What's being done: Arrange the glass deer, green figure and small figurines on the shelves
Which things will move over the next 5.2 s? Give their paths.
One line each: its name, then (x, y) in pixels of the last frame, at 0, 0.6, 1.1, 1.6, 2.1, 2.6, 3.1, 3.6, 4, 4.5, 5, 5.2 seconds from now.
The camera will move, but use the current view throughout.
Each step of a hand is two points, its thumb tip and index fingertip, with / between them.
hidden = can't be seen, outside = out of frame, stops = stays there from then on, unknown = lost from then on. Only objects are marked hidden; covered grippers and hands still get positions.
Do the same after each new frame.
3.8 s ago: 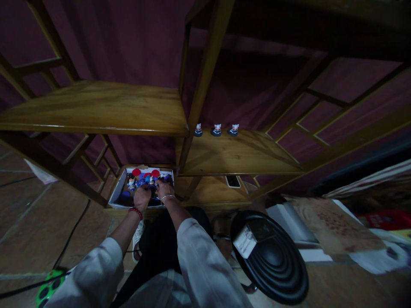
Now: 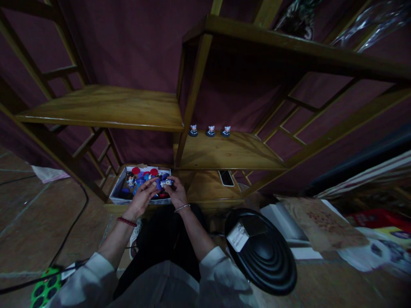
blue and white figurine: (166, 182) (168, 185) (170, 188) (171, 191) (173, 193) (170, 191) (169, 192) (169, 193) (169, 193) (170, 192) (172, 192) (174, 191)
left hand: (157, 184)/(158, 178) (160, 186)/(161, 181) (162, 188)/(163, 185) (164, 191)/(166, 192) (165, 194)/(167, 189) (164, 195)/(164, 188) (163, 196)/(163, 188) (163, 197)/(163, 192) (165, 199)/(163, 192) (165, 198)/(163, 189) (168, 198)/(168, 187) (170, 199)/(171, 187)
right hand: (165, 186)/(167, 179) (168, 189)/(170, 182) (171, 193)/(170, 186) (173, 196)/(172, 190) (172, 197)/(171, 190) (168, 195)/(169, 188) (168, 195)/(167, 189) (168, 196)/(166, 192) (169, 197)/(167, 191) (170, 196)/(167, 189) (172, 195)/(169, 185) (174, 195)/(172, 184)

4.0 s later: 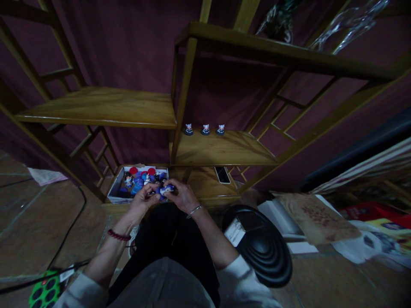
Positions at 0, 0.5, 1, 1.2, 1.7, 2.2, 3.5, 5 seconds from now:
blue and white figurine: (166, 189) (166, 188) (168, 188) (170, 187) (173, 189) (174, 190) (174, 185) (198, 172)
left hand: (161, 195)/(160, 188) (161, 193)/(160, 185) (164, 194)/(164, 184) (166, 194)/(167, 183) (169, 195)/(170, 186) (170, 197)/(170, 187) (170, 194)/(170, 184) (198, 181)/(196, 168)
right hand: (165, 193)/(163, 187) (166, 191)/(164, 185) (168, 191)/(165, 181) (170, 191)/(168, 180) (173, 192)/(171, 184) (174, 193)/(171, 186) (176, 191)/(173, 175) (198, 181)/(198, 169)

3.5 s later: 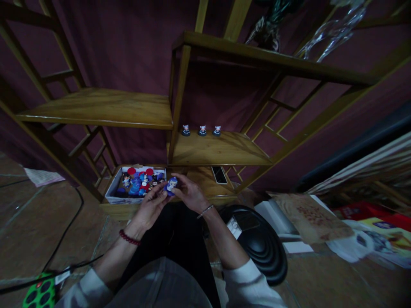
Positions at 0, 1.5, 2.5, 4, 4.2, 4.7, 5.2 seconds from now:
blue and white figurine: (171, 184) (195, 171) (199, 151) (192, 135) stops
left hand: (167, 192)/(168, 183) (194, 179)/(192, 167) (194, 160)/(194, 150) (193, 149)/(192, 140) stops
right hand: (173, 189)/(171, 174) (194, 179)/(195, 168) (198, 160)/(199, 148) (191, 143)/(192, 136) (191, 143)/(191, 137) (191, 144)/(191, 135) (197, 135)/(194, 131)

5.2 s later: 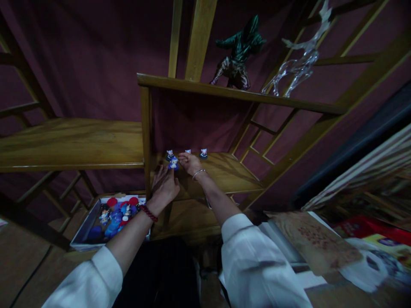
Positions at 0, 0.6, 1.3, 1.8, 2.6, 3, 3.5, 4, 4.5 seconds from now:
white cat figurine on dark base: (204, 154) (204, 154) (203, 154) (207, 154) (213, 154) stops
right hand: (181, 161)/(178, 156) (199, 157)/(199, 154) (200, 157)/(205, 152) (204, 156)/(209, 152) (209, 157)/(215, 154) (206, 155)/(213, 149) (206, 155)/(212, 149) (201, 155)/(203, 148) (186, 159)/(192, 152)

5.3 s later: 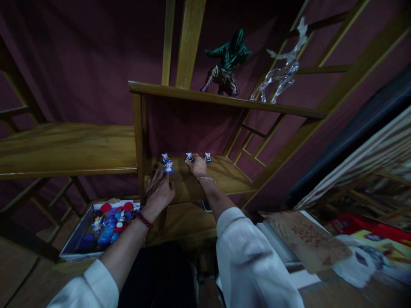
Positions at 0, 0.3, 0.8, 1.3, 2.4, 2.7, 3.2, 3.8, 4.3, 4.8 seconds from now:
white cat figurine on dark base: (164, 158) (164, 158) (164, 158) (164, 158) (165, 157) (165, 158) (172, 157) (176, 159) stops
right hand: (186, 161)/(190, 156) (191, 162)/(196, 157) (191, 163)/(195, 157) (193, 160)/(198, 155) (172, 162)/(165, 154) (172, 162)/(165, 155) (172, 163)/(172, 155) (176, 165)/(176, 158) (176, 166)/(178, 157) (186, 174)/(186, 169)

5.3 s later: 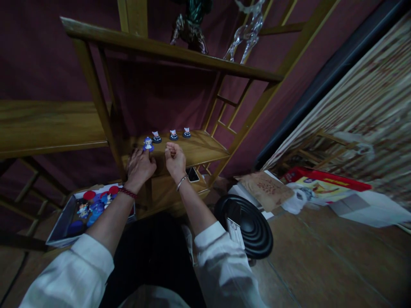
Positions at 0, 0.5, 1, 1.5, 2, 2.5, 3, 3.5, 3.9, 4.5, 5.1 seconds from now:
right hand: (168, 149)/(166, 144) (170, 149)/(168, 144) (170, 150)/(167, 145) (168, 151)/(165, 146) (168, 151)/(165, 148) (168, 152)/(164, 148) (167, 152)/(164, 148) (167, 153)/(164, 149) (164, 153)/(161, 149) (150, 152)/(151, 143) (147, 151)/(147, 142)

